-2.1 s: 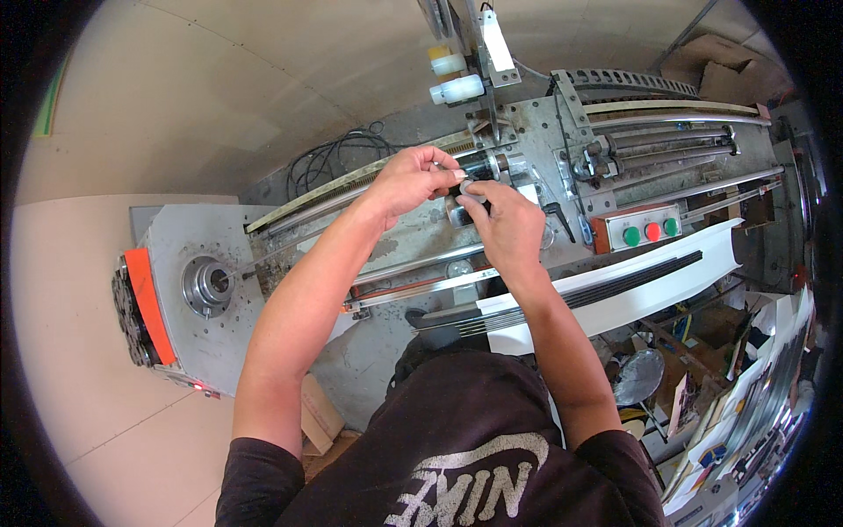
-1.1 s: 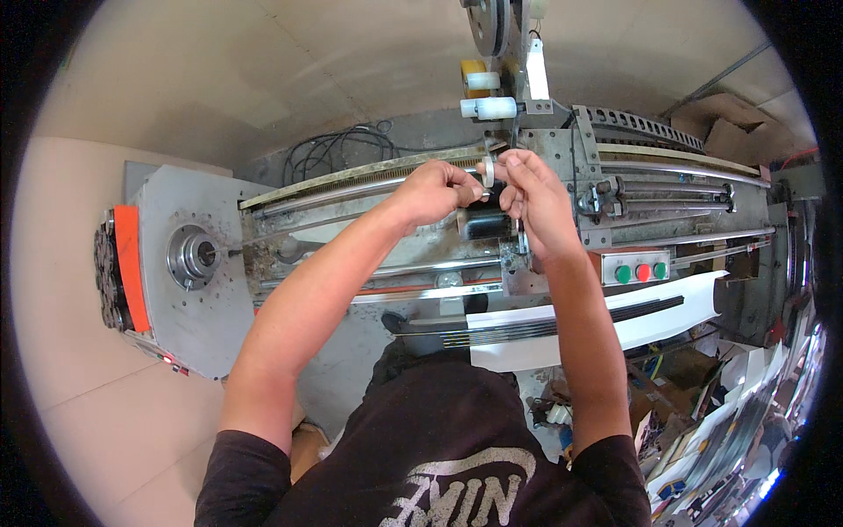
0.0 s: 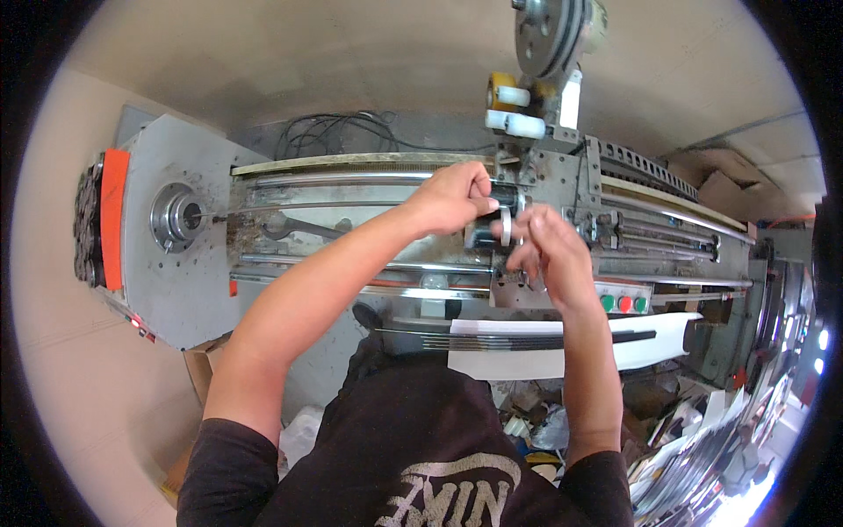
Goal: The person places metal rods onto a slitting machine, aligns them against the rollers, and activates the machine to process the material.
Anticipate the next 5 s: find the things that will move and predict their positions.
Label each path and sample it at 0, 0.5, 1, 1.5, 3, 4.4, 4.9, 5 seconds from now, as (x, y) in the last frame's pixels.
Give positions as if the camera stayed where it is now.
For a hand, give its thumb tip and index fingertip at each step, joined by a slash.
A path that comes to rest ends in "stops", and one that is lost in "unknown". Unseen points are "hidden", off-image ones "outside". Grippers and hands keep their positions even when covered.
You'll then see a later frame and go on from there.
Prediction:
small white tape roll: (506, 227) (507, 236) (493, 245) (472, 372) hidden hidden hidden hidden
thin black-wrapped metal rod: (389, 203) (389, 203) (389, 203) (380, 185) (378, 196) hidden hidden hidden
left hand: (492, 207)/(480, 197) (494, 212)/(480, 202) (493, 209)/(493, 206) (481, 196)/(475, 197) (249, 213)/(248, 204) (421, 335)/(416, 329) (423, 324)/(421, 323) (415, 332)/(413, 332)
right hand: (537, 213)/(517, 218) (534, 216)/(517, 219) (501, 223)/(489, 223) (453, 378)/(446, 377) (435, 198)/(425, 199) (527, 361)/(530, 352) (516, 347)/(518, 334) (506, 347)/(506, 334)

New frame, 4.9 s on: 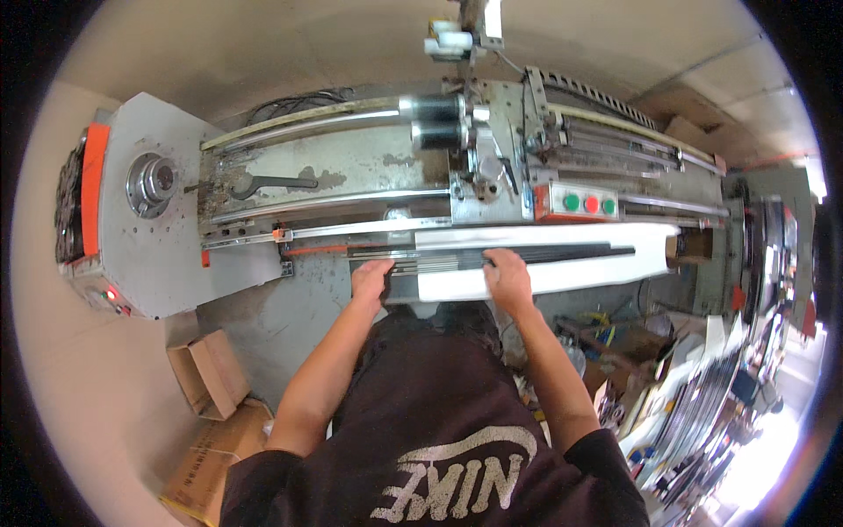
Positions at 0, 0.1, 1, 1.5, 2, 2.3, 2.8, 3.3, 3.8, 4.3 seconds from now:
thin black-wrapped metal rod: (485, 261) (489, 262) (497, 140) (502, 138) (502, 134) (502, 136) stops
left hand: (390, 261)/(389, 263) (382, 269)/(381, 270) (343, 139)/(339, 142) (371, 139)/(362, 137) (393, 95)/(384, 94) (445, 90)/(438, 86) (391, 137)/(399, 135) (389, 146)/(393, 137) (385, 159)/(385, 161) (446, 144)/(447, 148)
right hand: (487, 268)/(487, 255) (477, 272)/(475, 259) (475, 142)/(468, 133) (482, 141)/(481, 131) stops

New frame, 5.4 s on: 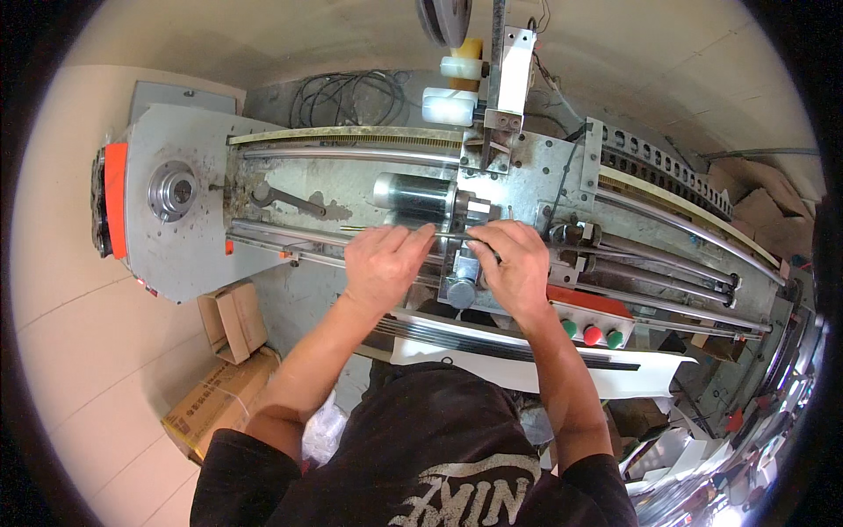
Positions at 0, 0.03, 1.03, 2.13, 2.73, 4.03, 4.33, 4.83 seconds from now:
thin black-wrapped metal rod: (501, 240) (501, 240) (499, 236) (502, 227) (518, 222) (525, 215) (522, 218) (514, 214)
left hand: (425, 247)/(425, 230) (425, 245)/(426, 229) (428, 235)/(420, 225) (362, 208)/(364, 195) (423, 249)/(442, 214) (433, 241)/(446, 211) (428, 241)/(439, 214) (433, 245)/(446, 215)
right hand: (476, 245)/(477, 234) (476, 245)/(477, 234) (477, 241)/(479, 233) (490, 233)/(492, 225) (499, 233)/(504, 222) (511, 354)/(507, 341) (499, 363)/(495, 350) (459, 372)/(452, 363)

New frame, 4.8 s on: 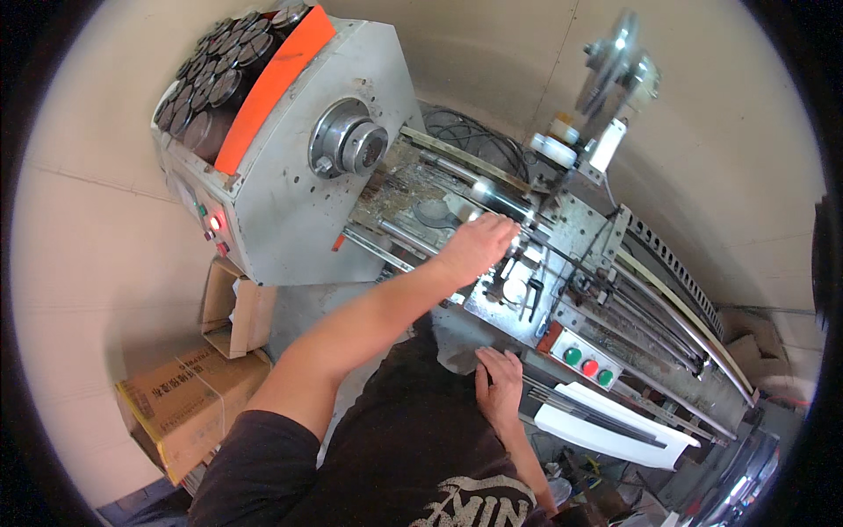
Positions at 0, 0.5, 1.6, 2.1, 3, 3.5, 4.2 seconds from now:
thin black-wrapped metal rod: (553, 250) (561, 247) (538, 230) stops
left hand: (497, 247)/(514, 226) (435, 213)/(466, 184) (415, 263)/(411, 251) (362, 314)/(359, 308) (397, 179)/(415, 148) (412, 174)/(420, 153) (411, 175)/(418, 154)
right hand: (482, 366)/(481, 355) (506, 372)/(509, 353) unknown

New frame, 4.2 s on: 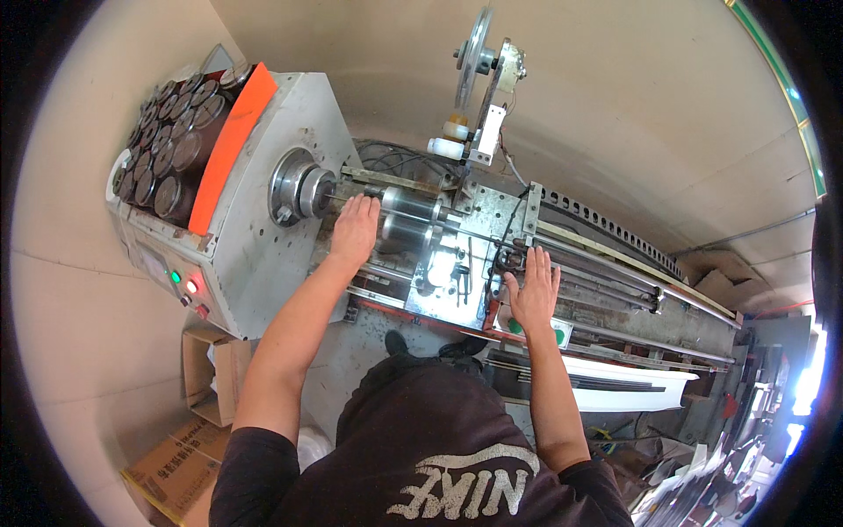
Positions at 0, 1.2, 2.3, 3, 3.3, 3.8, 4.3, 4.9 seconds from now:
left hand: (371, 218)/(373, 200) (369, 219)/(372, 203) (367, 228)/(373, 207) (370, 230)/(378, 209) (372, 228)/(379, 212) (379, 235)/(389, 214) (382, 239)/(393, 218) (387, 242)/(398, 220)

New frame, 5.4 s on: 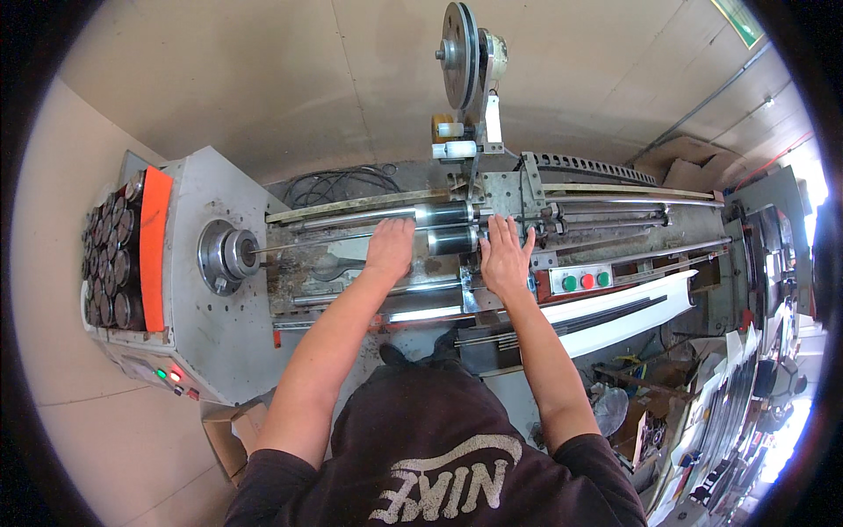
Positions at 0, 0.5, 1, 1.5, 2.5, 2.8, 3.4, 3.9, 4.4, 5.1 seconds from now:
left hand: (403, 245)/(408, 229) (404, 248)/(412, 224) (407, 247)/(414, 224) (400, 246)/(403, 230) (386, 257)/(386, 238) (390, 259)/(393, 237) (412, 257)/(414, 234) (422, 258)/(419, 235) (420, 251)/(423, 232) (421, 253)/(424, 224)
right hand: (485, 241)/(493, 218) (487, 242)/(495, 218) (488, 240)/(497, 217) (476, 243)/(485, 218) (482, 249)/(488, 224) (480, 204)/(484, 196) (452, 203)/(461, 204) (451, 202)/(464, 203) (474, 191)/(470, 197) (466, 227)/(479, 224)

